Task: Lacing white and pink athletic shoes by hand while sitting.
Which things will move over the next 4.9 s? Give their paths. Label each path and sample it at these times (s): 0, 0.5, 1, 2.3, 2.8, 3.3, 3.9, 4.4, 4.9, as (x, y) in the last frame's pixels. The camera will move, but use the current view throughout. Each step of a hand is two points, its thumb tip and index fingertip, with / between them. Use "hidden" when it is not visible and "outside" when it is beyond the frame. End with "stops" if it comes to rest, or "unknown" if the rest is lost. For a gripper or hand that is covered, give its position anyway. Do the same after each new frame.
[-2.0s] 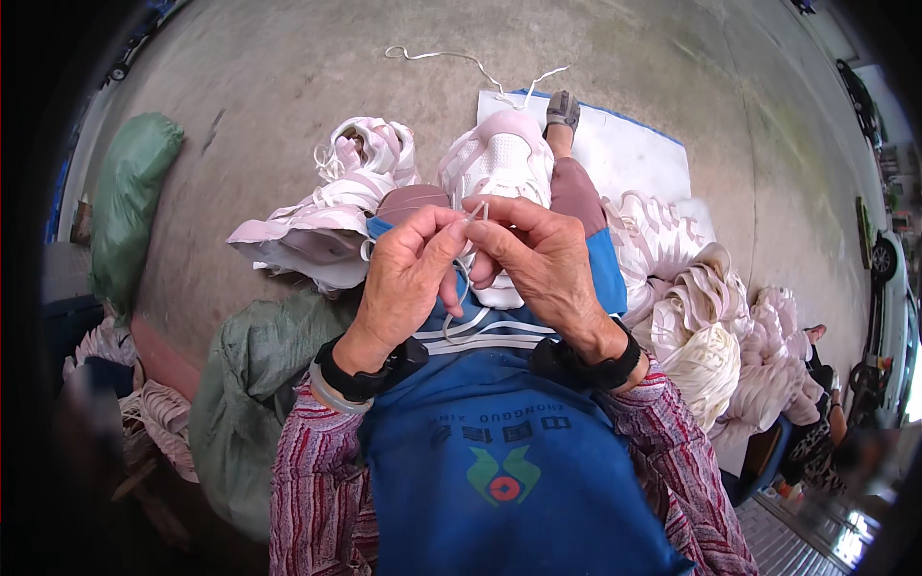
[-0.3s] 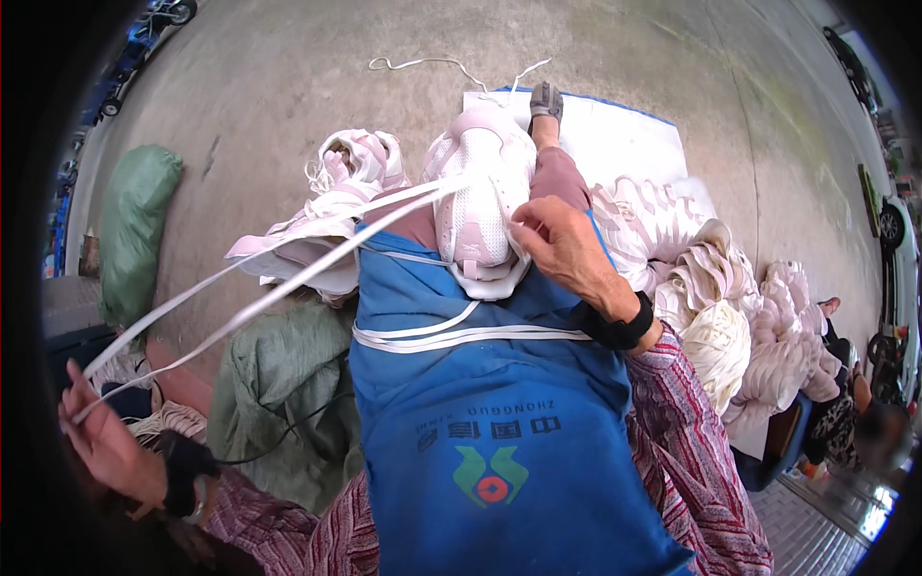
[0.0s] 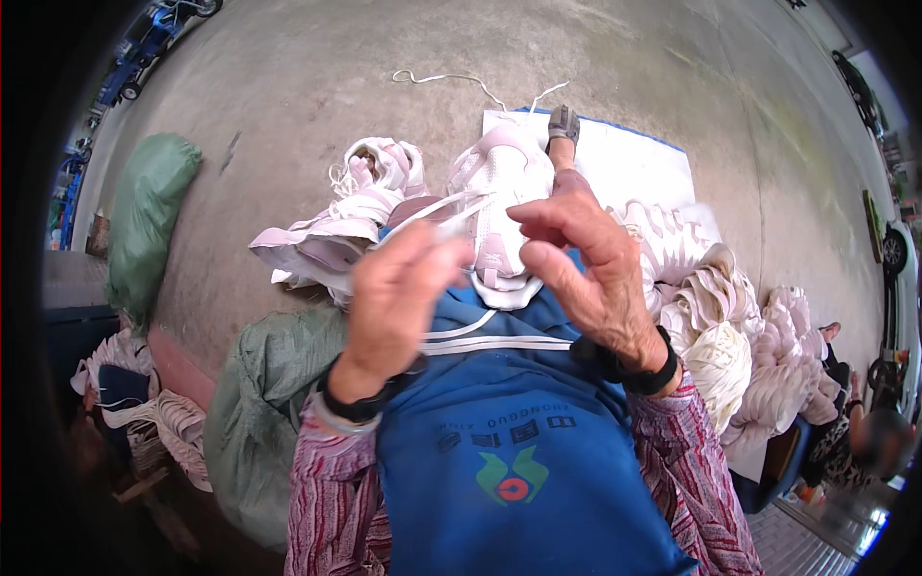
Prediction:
white flat shoelace: (449, 216) (447, 222) (470, 243) (504, 205) (502, 205) (504, 201) (502, 198) (509, 196) (513, 203)
left hand: (444, 250)/(467, 251) (473, 246)/(512, 248) (218, 279)/(240, 260) (475, 205)/(463, 217) (462, 191)/(447, 210) (457, 204)/(445, 213) (489, 192)/(471, 198) (489, 189)/(473, 195) (492, 200)/(475, 203)
right hand: (521, 251)/(519, 216) (510, 249)/(495, 241) (782, 202)/(767, 176) (531, 241)/(543, 223) (553, 218)/(553, 211) (560, 197)/(562, 193) (531, 203)/(539, 199) (544, 196)/(545, 191) (536, 216)/(538, 210)

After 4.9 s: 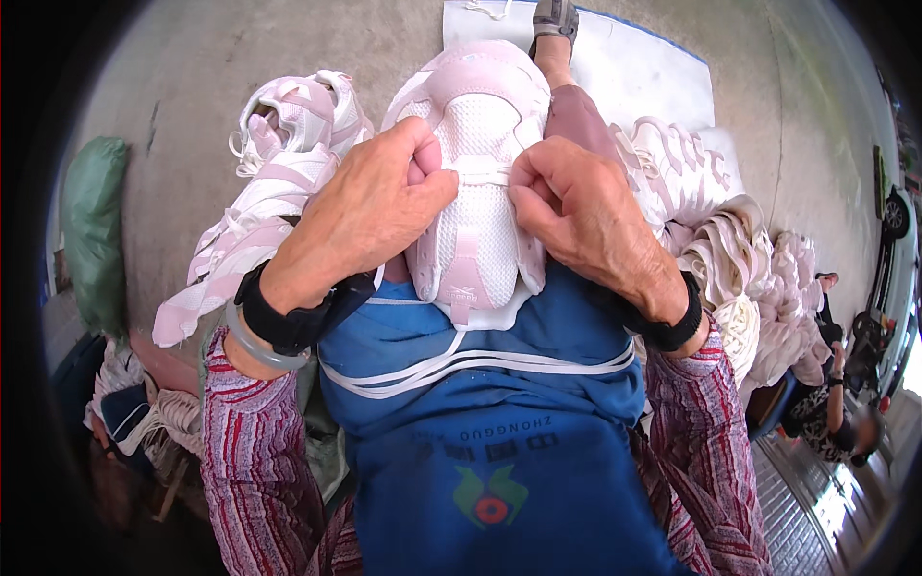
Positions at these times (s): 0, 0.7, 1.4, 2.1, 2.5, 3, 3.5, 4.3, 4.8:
white flat shoelace: (483, 176) (474, 185) (486, 186) (502, 174) (452, 182) (465, 175) (473, 169) stops
left hand: (446, 175)/(420, 179) (449, 182)/(420, 187) (455, 184)/(422, 191) (451, 172)/(420, 181) (382, 233)/(394, 211) (413, 199)/(406, 196) (407, 173)/(398, 185) (436, 164)/(421, 156) (439, 164)/(417, 157)
right hand: (523, 198)/(525, 183) (502, 205)/(512, 189) (526, 189)/(531, 175) (563, 146)/(564, 142) (572, 186)/(555, 144) (541, 194)/(535, 181) (550, 176)/(547, 174) (514, 172)/(520, 169) (511, 175)/(528, 170)

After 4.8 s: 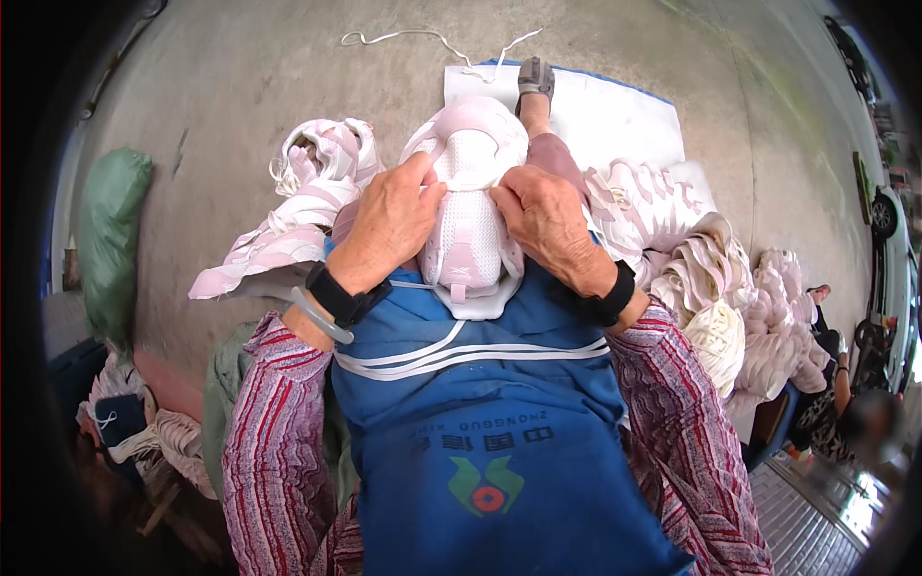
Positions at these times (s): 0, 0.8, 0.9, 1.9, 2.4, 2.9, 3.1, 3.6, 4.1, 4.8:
white and pink shoe upper: (468, 204) (476, 208) (474, 210) (487, 208) (491, 202) (477, 204) (460, 211) (464, 204) (463, 199) (475, 190)
white flat shoelace: (467, 187) (470, 187) (470, 188) (491, 189) (497, 189) (461, 189) (452, 185) (471, 190) (451, 181) (441, 193)
left hand: (444, 186)/(428, 182) (459, 220)/(431, 178) (457, 221)/(430, 178) (492, 202)/(466, 189) (491, 204)/(480, 197) (459, 210)/(453, 187) (449, 229)/(445, 184) (453, 222)/(437, 174) (426, 214)/(424, 171) (414, 215)/(427, 181)
right hand: (497, 194)/(510, 192) (517, 219)/(511, 183) (518, 219)/(513, 182) (519, 221)/(511, 201) (516, 222)/(508, 200) (482, 211)/(481, 202) (479, 199)/(475, 190) (469, 222)/(477, 204) (453, 193)/(472, 195) (442, 208)/(460, 205)

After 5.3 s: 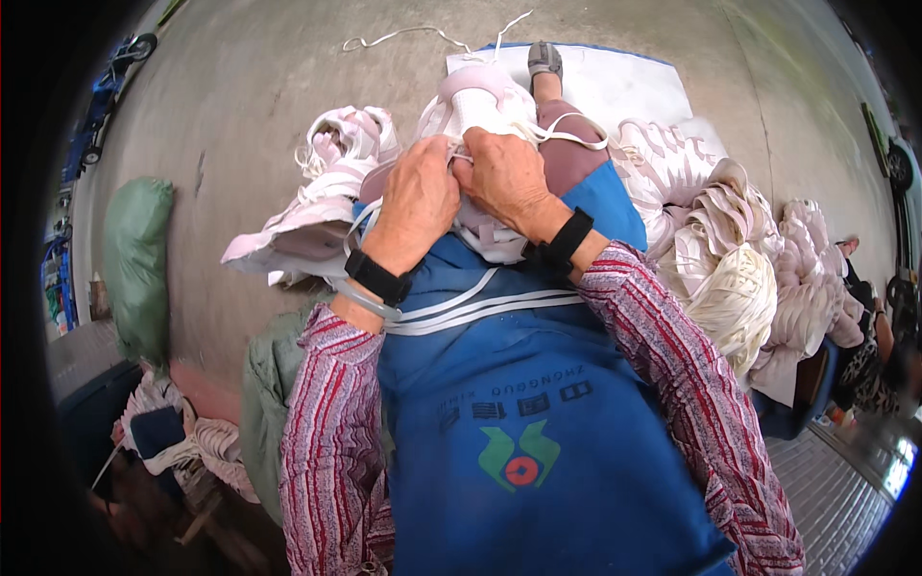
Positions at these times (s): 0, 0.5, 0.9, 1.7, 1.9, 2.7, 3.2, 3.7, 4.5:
white and pink shoe upper: (475, 151) (481, 157) (486, 162) (485, 163) (490, 164) (495, 159) stops
white flat shoelace: (458, 156) (462, 158) (470, 144) (500, 146) (612, 158) (483, 148) (470, 143) (488, 186) (493, 224)
left hand: (443, 172)/(444, 142) (437, 171)/(455, 147) (458, 204)/(460, 151) (476, 234)/(473, 194) (493, 211)/(492, 209) (450, 122)/(440, 124) (456, 119)/(463, 136) (459, 141)/(452, 163) (504, 180)/(508, 205)
right hand: (462, 160)/(474, 156) (461, 168)/(480, 165) (494, 160)/(512, 169) (600, 139)/(601, 160) (888, 263)/(891, 256) (530, 171)/(543, 166) (488, 167)/(503, 167) (517, 220)/(519, 220) (484, 420)/(506, 400)

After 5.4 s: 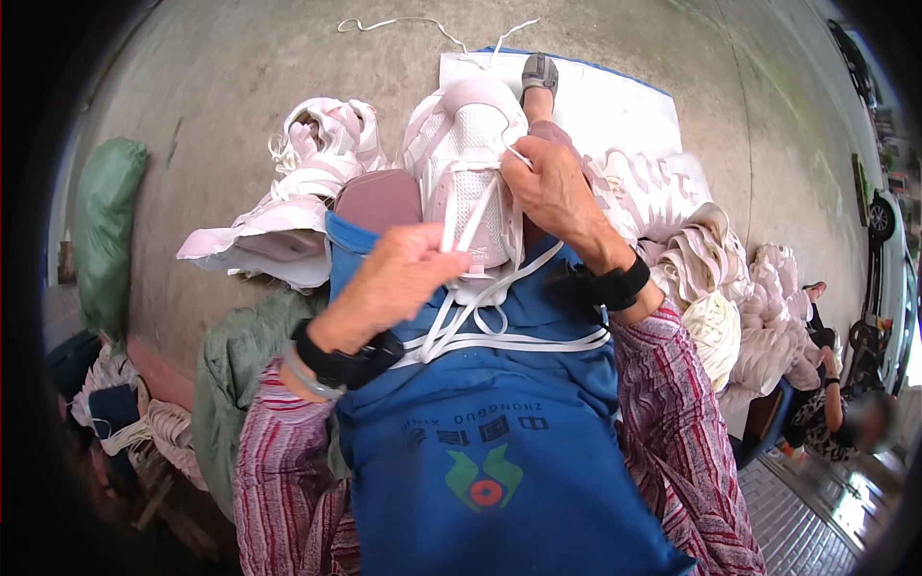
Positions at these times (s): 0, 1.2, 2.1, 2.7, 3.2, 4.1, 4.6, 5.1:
white flat shoelace: (473, 230) (439, 178) (460, 301) (442, 281) (508, 302) (775, 481) (794, 470) (818, 454)
left hand: (471, 256)/(462, 270) (366, 194)/(400, 247) (445, 392)/(430, 417) (233, 233)/(234, 287) (242, 230)/(286, 192) (470, 158)/(496, 164) (411, 214)/(437, 212) (504, 198)/(501, 189)
right hand: (507, 161)/(509, 165) (498, 197)/(504, 157) (606, 198)/(574, 201) (658, 195)/(637, 189) (766, 236)/(717, 240) unknown

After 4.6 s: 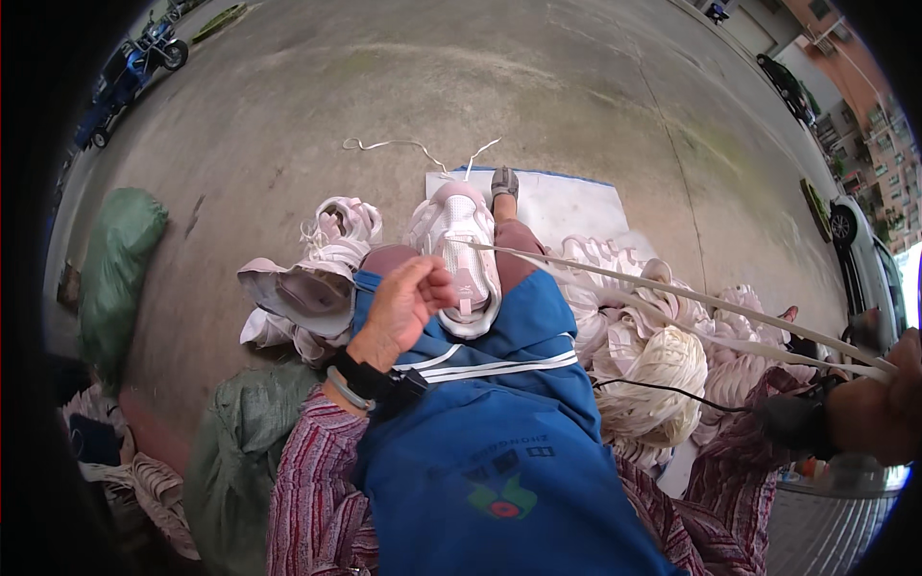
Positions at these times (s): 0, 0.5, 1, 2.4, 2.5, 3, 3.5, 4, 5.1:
white flat shoelace: (694, 306) (682, 268) (612, 261) (401, 265) (403, 264) (430, 260) (432, 261) (452, 239) (453, 238)
left hand: (424, 260)/(440, 261) (483, 250)/(481, 247) (476, 318)/(483, 319) (210, 309)/(224, 303) (249, 292)/(262, 286) (396, 264)/(401, 261) (396, 266)/(401, 264) (431, 239)/(426, 240) (427, 239)/(419, 236)

